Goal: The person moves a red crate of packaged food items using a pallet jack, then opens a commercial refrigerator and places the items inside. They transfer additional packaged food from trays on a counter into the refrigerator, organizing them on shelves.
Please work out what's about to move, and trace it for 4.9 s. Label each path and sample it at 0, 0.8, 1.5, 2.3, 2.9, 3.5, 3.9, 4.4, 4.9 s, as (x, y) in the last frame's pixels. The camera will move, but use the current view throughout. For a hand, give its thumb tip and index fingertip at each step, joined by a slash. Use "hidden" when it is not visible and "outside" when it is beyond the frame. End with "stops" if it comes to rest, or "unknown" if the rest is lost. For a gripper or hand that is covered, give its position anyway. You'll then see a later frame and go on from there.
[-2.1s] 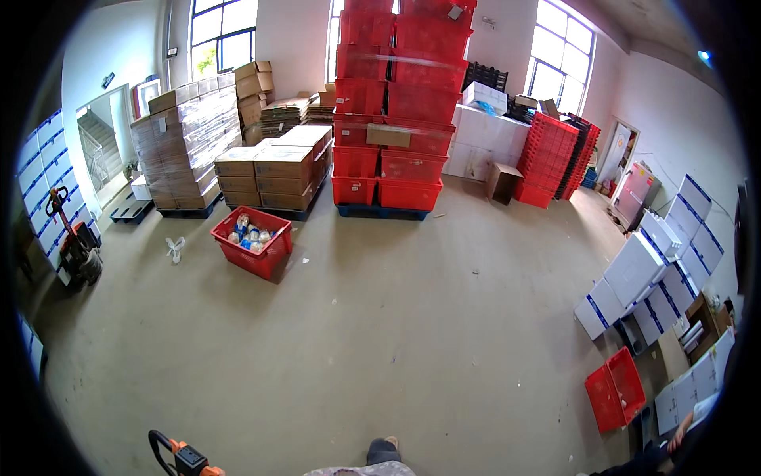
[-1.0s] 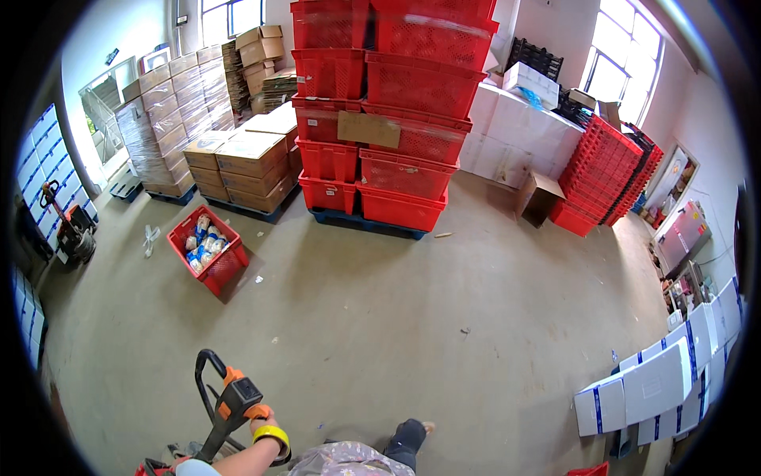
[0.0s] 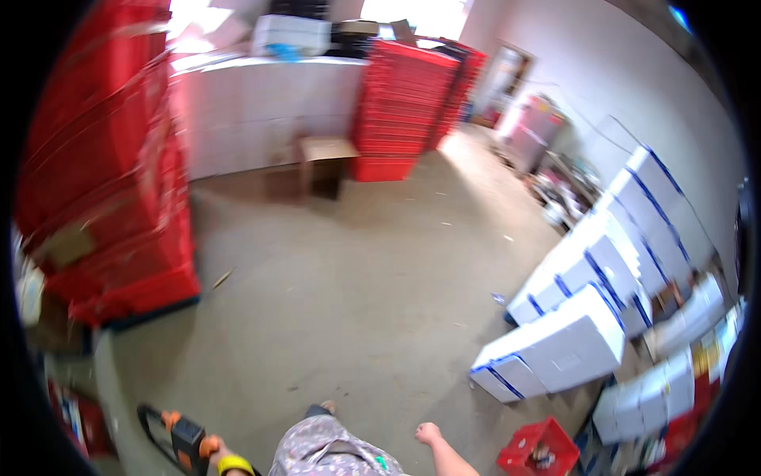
red electric pallet jack: (188, 440) (313, 433) (380, 280) (446, 188) (466, 156) (482, 146) (480, 145) (504, 144) (510, 147)
yellow tape roll: (234, 465) (356, 313) (414, 239) (462, 189) hidden hidden (489, 159) (500, 147) (518, 154)
left hand: (231, 439)/(229, 446) (350, 289)/(346, 303) (411, 226)/(408, 235) (458, 180)/(456, 184) (471, 156)/(468, 161) (487, 150)/(484, 155) (486, 151)/(484, 155) (499, 141)/(497, 145) (517, 150)/(516, 152)
right hand: (419, 433)/(417, 432) (465, 293)/(466, 295) (485, 258)/(487, 258) (508, 210)/(509, 210) (530, 228)/(530, 230) (531, 191)/(531, 193) (534, 192)/(533, 193) (538, 192)/(538, 193) (540, 173)/(541, 172)

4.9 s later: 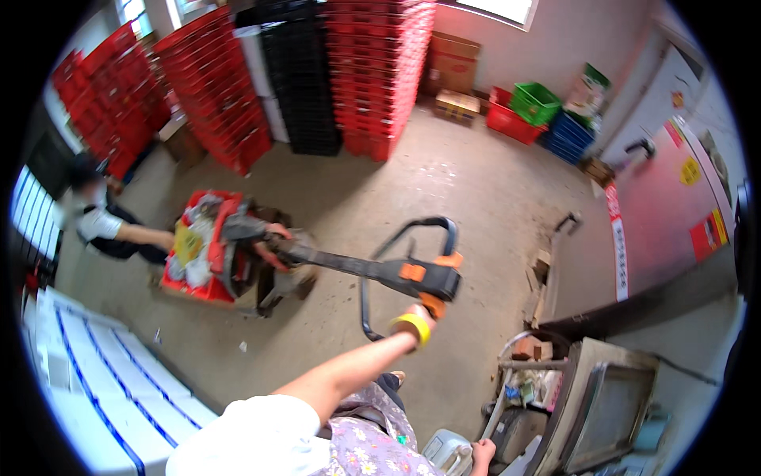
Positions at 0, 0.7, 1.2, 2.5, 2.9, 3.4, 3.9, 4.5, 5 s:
red electric pallet jack: (256, 244) (278, 296) (300, 371) (329, 424) (327, 415) (323, 375) (321, 391) (323, 447) outside
yellow tape roll: (411, 328) (424, 435) (379, 473) outside outside outside outside outside outside
left hand: (431, 318)/(426, 317) (457, 433)/(451, 432) (472, 458)/(458, 446) outside/(444, 474) outside/(447, 472) outside/(460, 473) outside outside outside
right hand: (472, 445)/(478, 448) (483, 437)/(488, 436) (487, 418)/(491, 417) (476, 427)/(484, 427) (506, 386)/(511, 390) (527, 343)/(519, 337) (528, 380)/(521, 381) outside outside

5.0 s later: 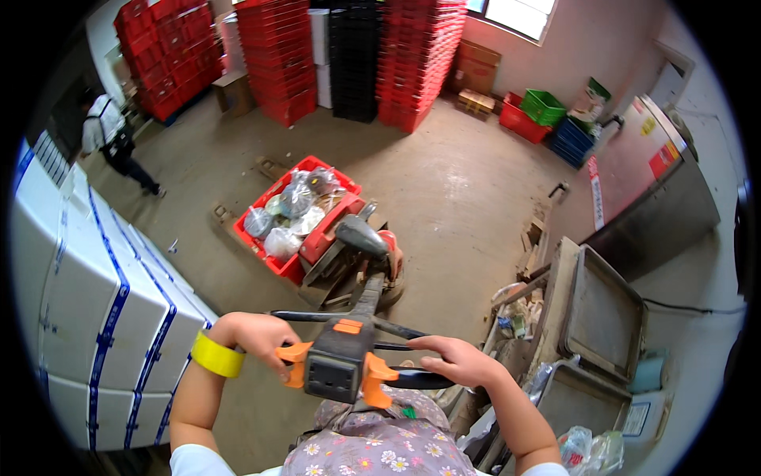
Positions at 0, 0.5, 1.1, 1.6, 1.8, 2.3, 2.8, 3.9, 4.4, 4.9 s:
red electric pallet jack: (351, 248) (360, 252) (361, 247) (427, 225) (438, 217) (486, 134) stops
yellow tape roll: (218, 353) (214, 354) (224, 344) (303, 264) (330, 237) hidden hidden (608, 345) (619, 365) (666, 382)
left hand: (284, 379)/(293, 363) (268, 372)/(280, 360) (278, 359)/(287, 343) (250, 168)/(253, 166) (302, 144)/(282, 132) (360, 194)/(346, 197) (404, 203)/(404, 210) (590, 269)/(588, 280) (581, 277)/(577, 283) (535, 244)/(530, 248)
right hand: (423, 360)/(415, 344) (391, 347)/(410, 369) (395, 343)/(417, 356) (511, 255)/(499, 256) (528, 258)/(520, 259) (526, 192)/(522, 193) (514, 162)/(511, 166) (604, 339)/(599, 351) (617, 369)/(614, 368) (667, 381)/(663, 380)

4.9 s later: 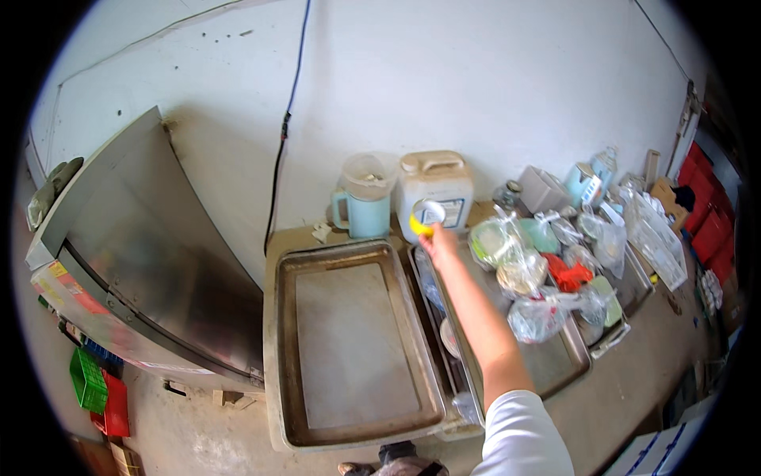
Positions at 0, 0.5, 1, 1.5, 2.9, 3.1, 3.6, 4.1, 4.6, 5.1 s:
yellow tape roll: (427, 218) (431, 153) (431, 153) (431, 153) hidden hidden hidden hidden hidden hidden
stainless steel cabinet door: (107, 333) (107, 333) (107, 333) (107, 333) (85, 404) (93, 426) (132, 458) (128, 444) (128, 439) (166, 457)
left hand: outside outside outside outside (119, 455)/(122, 456) (128, 455)/(131, 455) outside outside stops
right hand: (432, 223)/(429, 228) (384, 218)/(386, 214) (245, 319)/(245, 316) (140, 384)/(143, 383) (100, 442)/(101, 440) outside outside outside outside outside

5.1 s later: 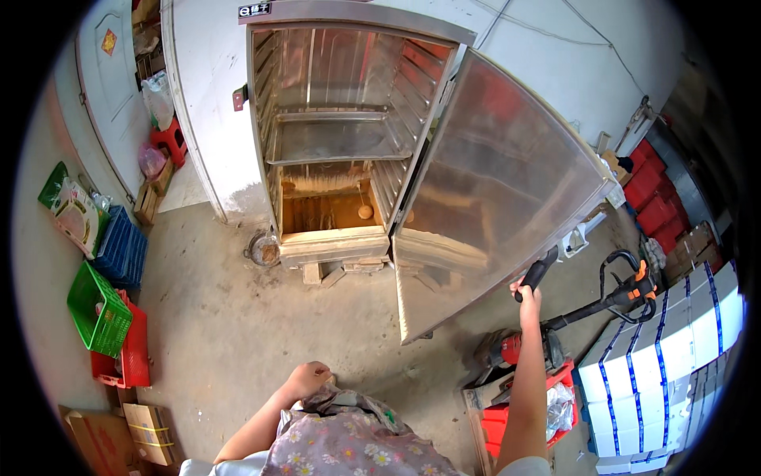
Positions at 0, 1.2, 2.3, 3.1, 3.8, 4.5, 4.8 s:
red crate of bagged food: (551, 411) (551, 411) (551, 411) (551, 411) (542, 427) (527, 431) (529, 431)
stainless steel cabinet door: (493, 196) (391, 221) stops
left hand: (329, 375)/(327, 373) (346, 372)/(342, 369) (424, 399)/(420, 397) (492, 426)/(487, 427) (480, 437)/(477, 439) (485, 442)/(486, 438) (482, 445)/(482, 440)
right hand: (522, 287)/(521, 283) (436, 397)/(441, 392) outside outside (526, 458)/(522, 464) (520, 460)/(517, 462) (518, 462)/(516, 464)

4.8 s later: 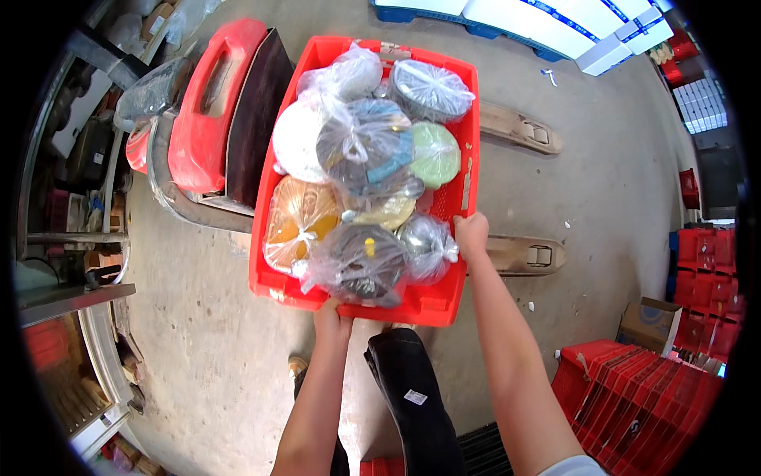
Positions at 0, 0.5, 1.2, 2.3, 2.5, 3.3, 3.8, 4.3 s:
red crate of bagged food: (369, 181) (372, 177) (374, 177) (367, 188) (368, 213) (365, 267) stops
bagged blue-rimmed food container: (365, 146) (365, 146) (365, 146) (365, 146) (365, 146) (365, 146) (343, 245) (173, 378)
bagged oval metal lunch box: (430, 90) (430, 90) (430, 90) (430, 90) (430, 90) (430, 90) (451, 234) (479, 315)
left hand: (342, 298)/(336, 286) (326, 293)/(319, 279) (320, 283)/(323, 277) (337, 317)/(332, 307) (315, 327)/(312, 317) (296, 307)/(279, 282) (339, 284)/(333, 280) (215, 418)/(215, 412)
right hand: (457, 217)/(462, 219) (453, 233)/(457, 232) (446, 245)/(452, 238) (449, 236)/(455, 233) (443, 275)/(456, 276) (472, 279)/(500, 251) (467, 246)/(469, 241) (509, 317)/(519, 320)

